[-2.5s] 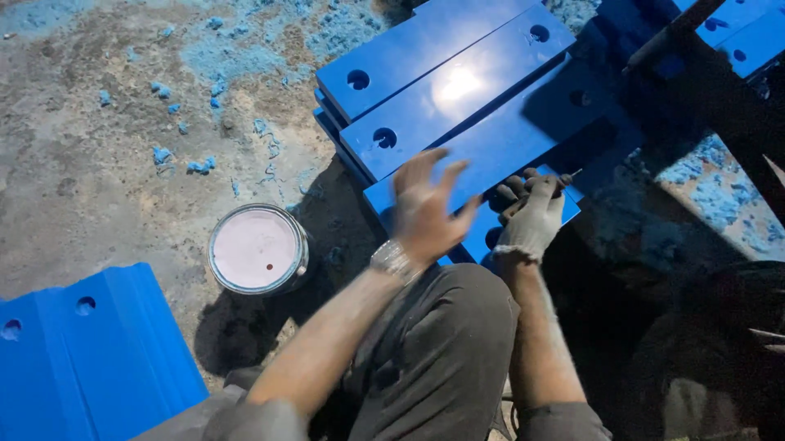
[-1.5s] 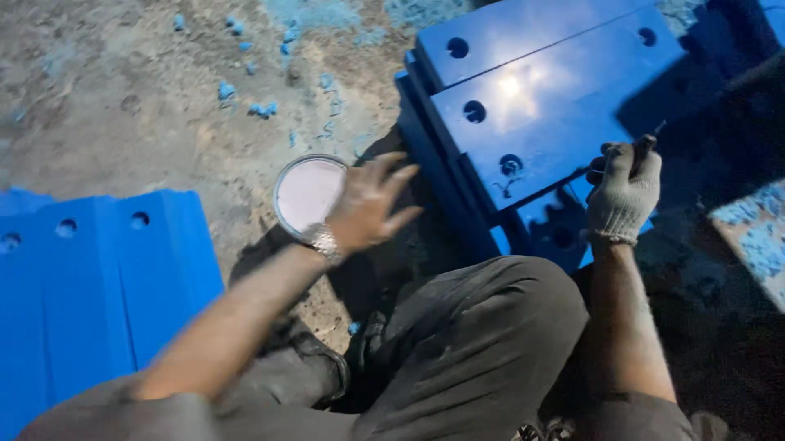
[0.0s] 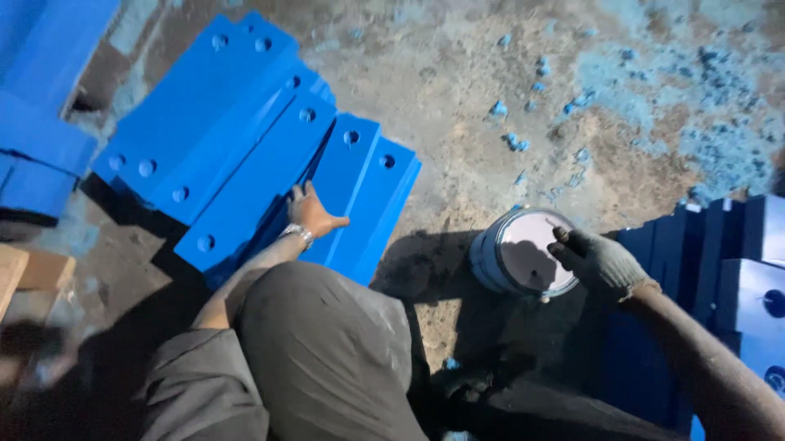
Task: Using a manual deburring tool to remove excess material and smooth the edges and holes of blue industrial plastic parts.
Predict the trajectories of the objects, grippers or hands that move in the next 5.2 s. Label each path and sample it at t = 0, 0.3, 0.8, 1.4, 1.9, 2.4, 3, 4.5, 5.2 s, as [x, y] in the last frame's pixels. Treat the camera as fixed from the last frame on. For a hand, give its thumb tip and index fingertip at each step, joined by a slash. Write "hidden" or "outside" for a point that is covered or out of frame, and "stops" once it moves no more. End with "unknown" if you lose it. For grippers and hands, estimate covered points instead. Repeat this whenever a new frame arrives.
deburring tool with dark handle: [562, 234] [573, 230] [574, 261] [587, 247] [560, 258] [563, 260] [552, 268] [603, 254] [604, 277]
blue plastic plate with two holes: [321, 206] [358, 206] [470, 258] [455, 247] [450, 241] [447, 240] [445, 236] [491, 239] [487, 246]
left hand: [345, 221]/[300, 179] [364, 222]/[352, 154] [456, 282]/[511, 232] [511, 282]/[542, 238] [518, 293]/[534, 228] [517, 299]/[541, 232] [522, 244]/[546, 225] [506, 267]/[510, 203] [503, 282]/[540, 233]
right hand: [555, 254]/[555, 243] [564, 243]/[569, 241] [579, 231]/[574, 212] [598, 261]/[587, 241] [562, 263]/[573, 259] [565, 269]/[585, 267] [563, 289]/[570, 290] [609, 264]/[616, 261] [614, 284]/[613, 273]

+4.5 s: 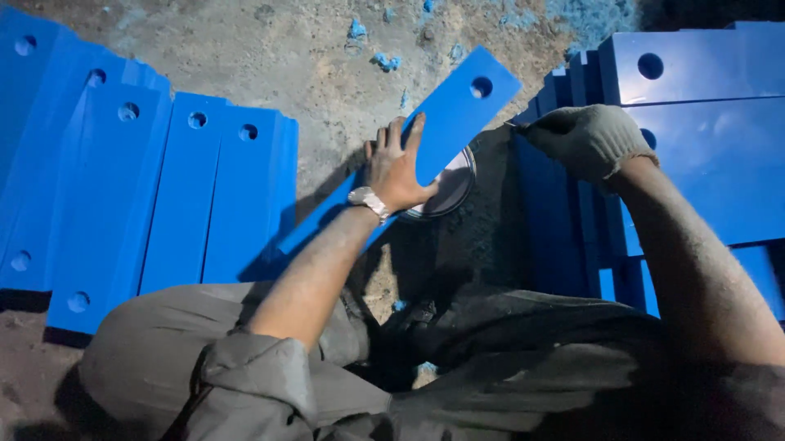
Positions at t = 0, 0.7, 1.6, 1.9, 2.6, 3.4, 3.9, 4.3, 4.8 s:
deburring tool with dark handle: [524, 129] [531, 153] [527, 158] [532, 168] [504, 163] [671, 166] outside outside outside
blue plastic plate with two holes: [395, 159] [392, 170] [388, 177] [385, 176] [387, 175] [413, 174] [643, 200] outside outside
left hand: [433, 178]/[414, 105] [436, 194]/[456, 128] [442, 201]/[461, 131] [452, 206]/[463, 130] [468, 208]/[468, 127] [400, 221]/[444, 140] [593, 254]/[636, 151] outside [751, 303]/[783, 263]
right hand: [532, 139]/[539, 131] [541, 157]/[538, 145] [542, 162]/[536, 155] [549, 171]/[548, 168] [507, 153]/[526, 150] [666, 185]/[664, 191] outside outside outside/[780, 326]

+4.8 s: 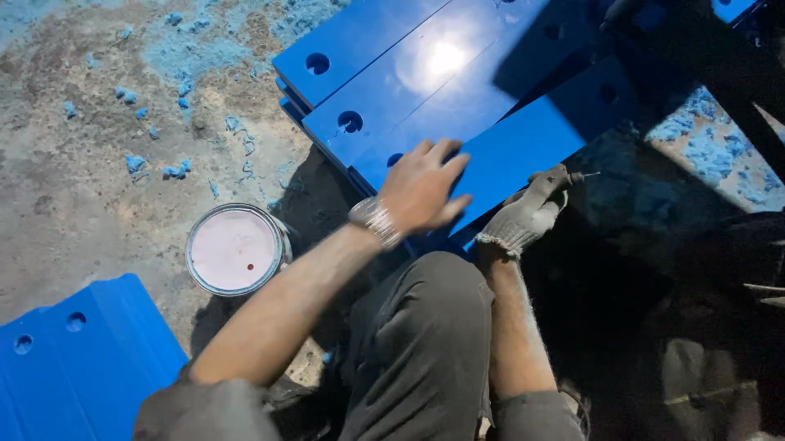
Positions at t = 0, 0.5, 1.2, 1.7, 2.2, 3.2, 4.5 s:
deburring tool with dark handle: [573, 179] [581, 158] [489, 125] [232, 259] [232, 239] [231, 211] [244, 218]
blue plastic plate with two holes: [515, 159] [516, 162] [452, 175] hidden hidden hidden hidden
blue plastic plate with two holes: [104, 380] [104, 380] [104, 380] [104, 380] [132, 403] [138, 341] [179, 302]
left hand: [467, 201]/[464, 157] [424, 270]/[476, 225] [337, 265]/[331, 235] [103, 423]/[73, 415] [177, 397]/[107, 413] [177, 367]/[171, 290] [223, 265]/[213, 219]
right hand: [557, 177]/[527, 189] [565, 158]/[547, 166] [487, 131]/[476, 134] [250, 272]/[256, 256] [239, 256]/[254, 239] [238, 223]/[242, 199] [250, 224]/[246, 207]

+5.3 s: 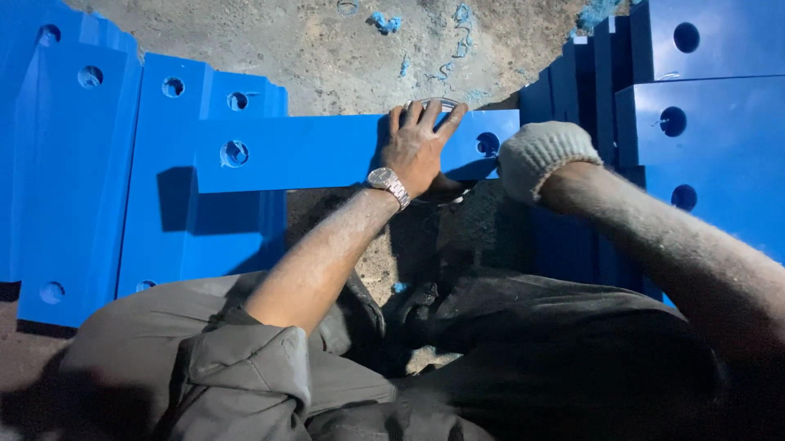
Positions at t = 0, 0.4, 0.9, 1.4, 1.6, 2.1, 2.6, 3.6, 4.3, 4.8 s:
deburring tool with dark handle: [503, 151] [481, 138] [513, 123] [538, 92] [535, 103] [544, 128] [539, 127] hidden [560, 147] [631, 131]
blue plastic plate with two holes: [361, 149] [366, 149] [366, 149] [416, 160] [413, 172] [398, 163] [396, 167] [401, 172] [408, 171] [409, 167]
left hand: [428, 141]/[463, 104] [466, 190]/[467, 100] [436, 142]/[465, 100] [461, 169]/[455, 121] [443, 188]/[449, 105] [441, 189]/[456, 112] [445, 182]/[459, 107] [458, 156]/[473, 112] [452, 163]/[478, 113] [403, 209]/[408, 123]
right hand: [508, 171]/[521, 174] [505, 131]/[511, 128] [523, 143]/[539, 145] [540, 94]/[553, 94] [547, 108]/[549, 95] [556, 135]/[553, 119] [553, 129]/[552, 119] [531, 152]/[539, 155] [570, 140]/[589, 147] [653, 150]/[646, 135]

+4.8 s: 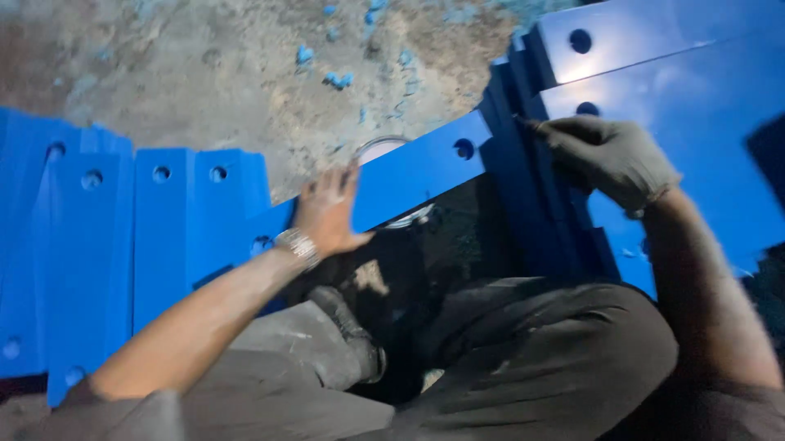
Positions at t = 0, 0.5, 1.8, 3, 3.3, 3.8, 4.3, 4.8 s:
deburring tool with dark handle: [534, 126] [663, 210] hidden [423, 153] [413, 183] [421, 183] [428, 126] [443, 148]
blue plastic plate with two holes: [364, 198] [395, 184] [726, 107] hidden hidden hidden hidden hidden
blue plastic plate with two holes: [162, 251] [162, 251] [162, 251] [162, 251] [157, 314] [209, 289] [289, 230] [311, 228]
left hand: [369, 236]/[353, 161] [382, 228]/[401, 161] [644, 198]/[658, 155] [318, 227]/[318, 192] [216, 252]/[162, 242] [253, 263]/[186, 239] [336, 243]/[323, 153] [407, 229]/[387, 160]
right hand: [553, 138]/[549, 126] [632, 225]/[632, 216] [722, 146]/[781, 125] [432, 170]/[428, 148] [428, 175]/[411, 168] [424, 197]/[422, 183] [418, 145]/[439, 138] [437, 166]/[445, 152]

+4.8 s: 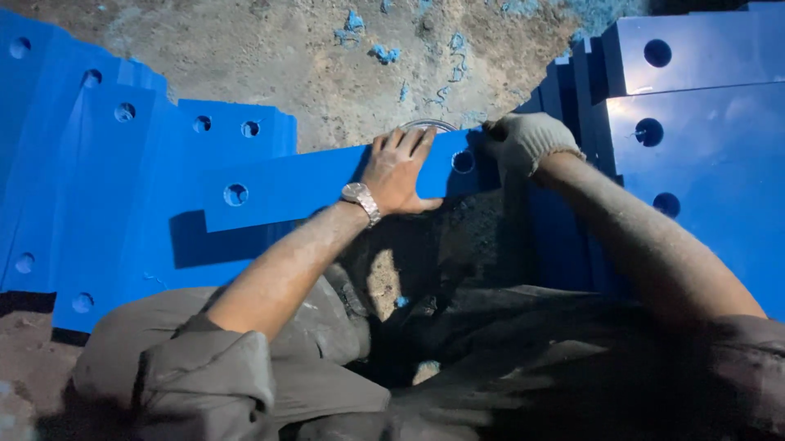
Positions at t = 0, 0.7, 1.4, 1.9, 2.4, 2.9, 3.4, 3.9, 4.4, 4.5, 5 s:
deburring tool with dark handle: [492, 129] [488, 153] [490, 162] [479, 166] [472, 158] [502, 163] [491, 123] [508, 137] [495, 155] [494, 156] [510, 163]
blue plastic plate with two holes: [351, 179] [339, 176] [328, 180] [329, 179] [333, 181] [342, 181] [379, 188] [351, 194] [330, 179] [334, 182] [342, 179]
left hand: [438, 205]/[433, 129] [419, 182]/[444, 129] [422, 160]/[445, 126] [425, 153]/[443, 124] [452, 207]/[452, 121] [428, 160]/[453, 126] [446, 269]/[430, 226] [408, 219]/[429, 141] [416, 204]/[437, 129] [417, 197]/[439, 130] [416, 183]/[453, 130]
right hand: [482, 146]/[492, 133] [495, 157]/[500, 144] [507, 166]/[522, 166] [496, 189]/[501, 184] [482, 145]/[499, 144] [508, 160]/[539, 164] [500, 129]/[509, 121] [517, 142]/[521, 127] [505, 163]/[506, 148] [501, 162]/[506, 147] [517, 168]/[531, 167]

